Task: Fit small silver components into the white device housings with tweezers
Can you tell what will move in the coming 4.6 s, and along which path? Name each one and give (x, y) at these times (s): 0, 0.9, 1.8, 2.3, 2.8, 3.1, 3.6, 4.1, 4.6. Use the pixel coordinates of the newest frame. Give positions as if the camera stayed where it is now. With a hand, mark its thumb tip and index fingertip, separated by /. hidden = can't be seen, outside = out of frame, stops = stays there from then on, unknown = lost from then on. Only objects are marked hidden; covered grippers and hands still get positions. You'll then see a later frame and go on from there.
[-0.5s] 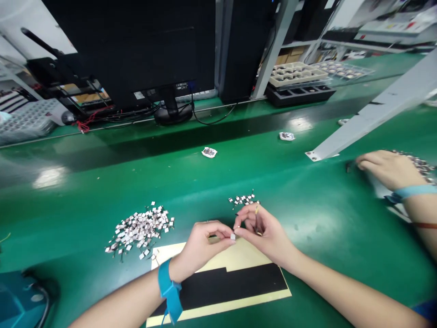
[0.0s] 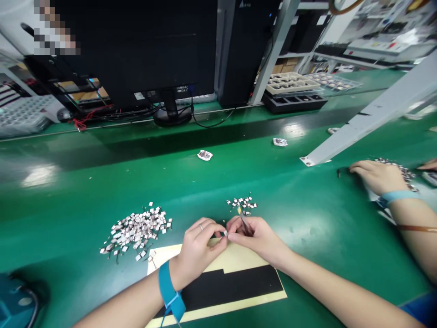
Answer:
metal tweezers with yellow end: (244, 222) (246, 224) (245, 221) (331, 187) (350, 184) (299, 199) (279, 213) (296, 248) (300, 258)
white device housing: (205, 156) (205, 156) (205, 156) (198, 154) (223, 182) (254, 229) (243, 225) (240, 226) (242, 229)
left hand: (226, 234)/(226, 235) (224, 235)/(222, 236) (229, 243)/(229, 243) (192, 160)/(198, 151) (217, 184)/(209, 159) (238, 230)/(237, 208) (242, 236)/(239, 209) (243, 241)/(242, 214) (246, 243)/(243, 216)
right hand: (227, 235)/(231, 239) (226, 233)/(230, 238) (227, 239)/(233, 235) (317, 171)/(304, 182) (343, 162)/(344, 171) (296, 181)/(283, 186) (262, 218)/(266, 215) (265, 245)/(254, 245) (270, 246)/(254, 247)

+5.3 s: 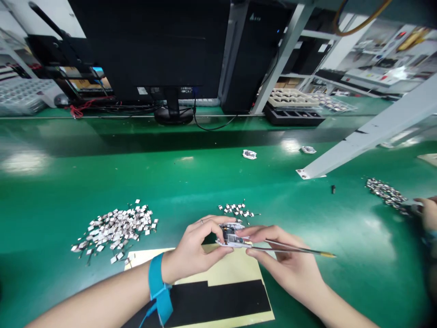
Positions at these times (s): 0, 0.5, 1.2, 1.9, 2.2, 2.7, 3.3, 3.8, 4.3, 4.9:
metal tweezers with yellow end: (283, 248) (280, 242) (280, 243) (302, 278) (302, 276) (297, 266) (294, 263) (292, 264) (271, 235) (316, 224)
white device housing: (233, 235) (228, 232) (229, 239) (228, 241) (229, 242) (229, 240) (227, 239) (228, 239) (230, 237) (183, 167)
left hand: (233, 247)/(224, 245) (232, 248)/(224, 249) (236, 259)/(229, 252) (240, 265)/(228, 249) (240, 266)/(229, 251) (240, 270)/(234, 237) (240, 264)/(231, 240) (235, 257)/(228, 243) (233, 255)/(227, 244) (189, 167)/(185, 163)
right hand: (248, 248)/(252, 245) (251, 249)/(256, 243) (253, 251)/(259, 243) (266, 269)/(255, 269) (268, 273)/(258, 271) (262, 265)/(260, 264) (260, 263)/(261, 259) (253, 261)/(256, 259) (254, 241)/(262, 237) (294, 227)/(298, 222)

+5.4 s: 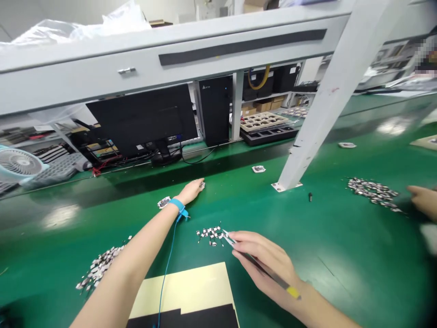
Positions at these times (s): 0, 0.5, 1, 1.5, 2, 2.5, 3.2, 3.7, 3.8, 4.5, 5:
metal tweezers with yellow end: (258, 263) (239, 245) (224, 256) (223, 259) (223, 272) (220, 264) (223, 280) (223, 287) (220, 283) (220, 286) (260, 205)
white device housing: (202, 185) (190, 258) (188, 258) (188, 260) (182, 257) (182, 258) (179, 264) (176, 264) (176, 265) (173, 265) (168, 219)
left hand: (203, 188)/(206, 180) (202, 266)/(202, 232) (202, 279)/(199, 246) (199, 282)/(189, 276) (195, 277)/(185, 276) (194, 281)/(186, 281) (193, 295)/(188, 278) (193, 294)/(187, 279) (193, 295)/(187, 278) (192, 293)/(186, 280) (176, 223)/(171, 224)
right hand: (241, 256)/(232, 251) (220, 252)/(221, 243) (209, 265)/(205, 263) (207, 271)/(204, 261) (207, 278)/(199, 269) (203, 275)/(200, 266) (209, 287)/(198, 283) (211, 294)/(195, 285) (209, 289)/(194, 281) (205, 288)/(194, 286) (249, 199)/(240, 207)

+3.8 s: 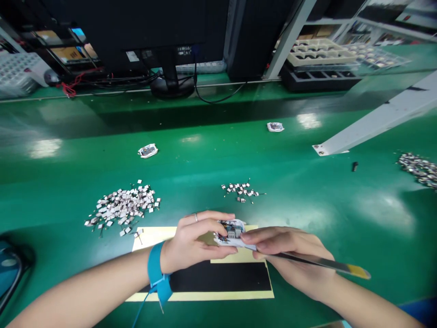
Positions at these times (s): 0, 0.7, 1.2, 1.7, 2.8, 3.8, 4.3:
metal tweezers with yellow end: (295, 258) (293, 260) (350, 167) (276, 114) (271, 216) (292, 248) (292, 254)
white device housing: (230, 232) (234, 236) (214, 169) (189, 141) (163, 144) stops
white device housing: (275, 127) (275, 127) (275, 127) (255, 125) (223, 224) (231, 229) (233, 233)
left hand: (235, 253)/(228, 238) (236, 252)/(227, 239) (208, 175)/(199, 174) (186, 155)/(186, 141) (219, 237)/(229, 217) (228, 244)/(223, 244) (227, 249)/(223, 250)
right hand: (260, 253)/(260, 254) (256, 252)/(257, 258) (334, 156)/(309, 166) (266, 115)/(266, 111) (246, 228)/(254, 224) (251, 253)/(249, 240) (250, 252)/(249, 245)

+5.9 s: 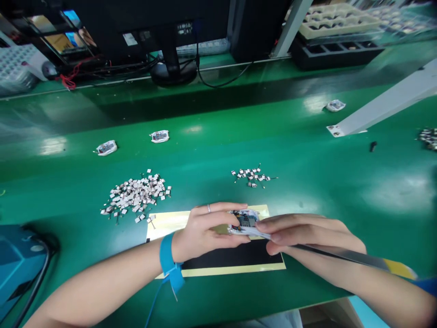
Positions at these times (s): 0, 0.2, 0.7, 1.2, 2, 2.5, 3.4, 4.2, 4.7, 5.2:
metal tweezers with yellow end: (321, 252) (322, 252) (320, 248) (321, 248) (318, 255) (327, 262) (325, 232) (264, 222) (267, 217) (275, 243)
white device housing: (244, 222) (244, 223) (244, 224) (244, 225) (246, 229) (248, 230) (233, 205) (164, 140) stops
small silver component: hidden hidden hidden hidden hidden hidden hidden hidden (180, 190) (242, 199)
left hand: (249, 244)/(241, 230) (249, 245)/(242, 231) (248, 246)/(243, 227) (249, 249)/(242, 226) (248, 251)/(241, 230) (249, 252)/(244, 233) (237, 223)/(232, 217) (172, 167)/(172, 163) (182, 188)/(177, 189) (246, 200)/(243, 196)
right hand: (274, 250)/(269, 245) (277, 249)/(270, 246) (273, 248)/(270, 243) (277, 250)/(276, 248) (276, 254)/(274, 250) (277, 258)/(276, 255) (288, 232)/(297, 225) (249, 239)/(251, 232) (256, 232)/(259, 226) (257, 240)/(260, 244)

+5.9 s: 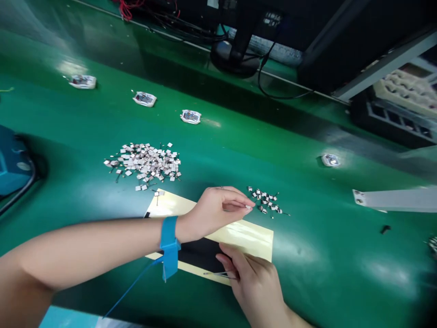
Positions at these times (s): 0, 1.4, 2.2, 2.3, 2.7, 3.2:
metal tweezers with yellow end: (224, 274) (287, 234) (293, 228) (292, 227) (321, 234) (347, 173)
small silver component: (249, 207) (252, 229) (251, 230) (251, 228) hidden hidden
left hand: (251, 212)/(257, 210) (254, 232)/(255, 229) (250, 232)/(253, 230) (251, 230)/(252, 228) (257, 205)/(254, 202) (237, 198)/(246, 177)
right hand: (225, 253)/(220, 249) (255, 234)/(254, 236) (258, 230)/(269, 240) (261, 228)/(269, 237) (293, 225)/(290, 232) (322, 177)/(324, 170)

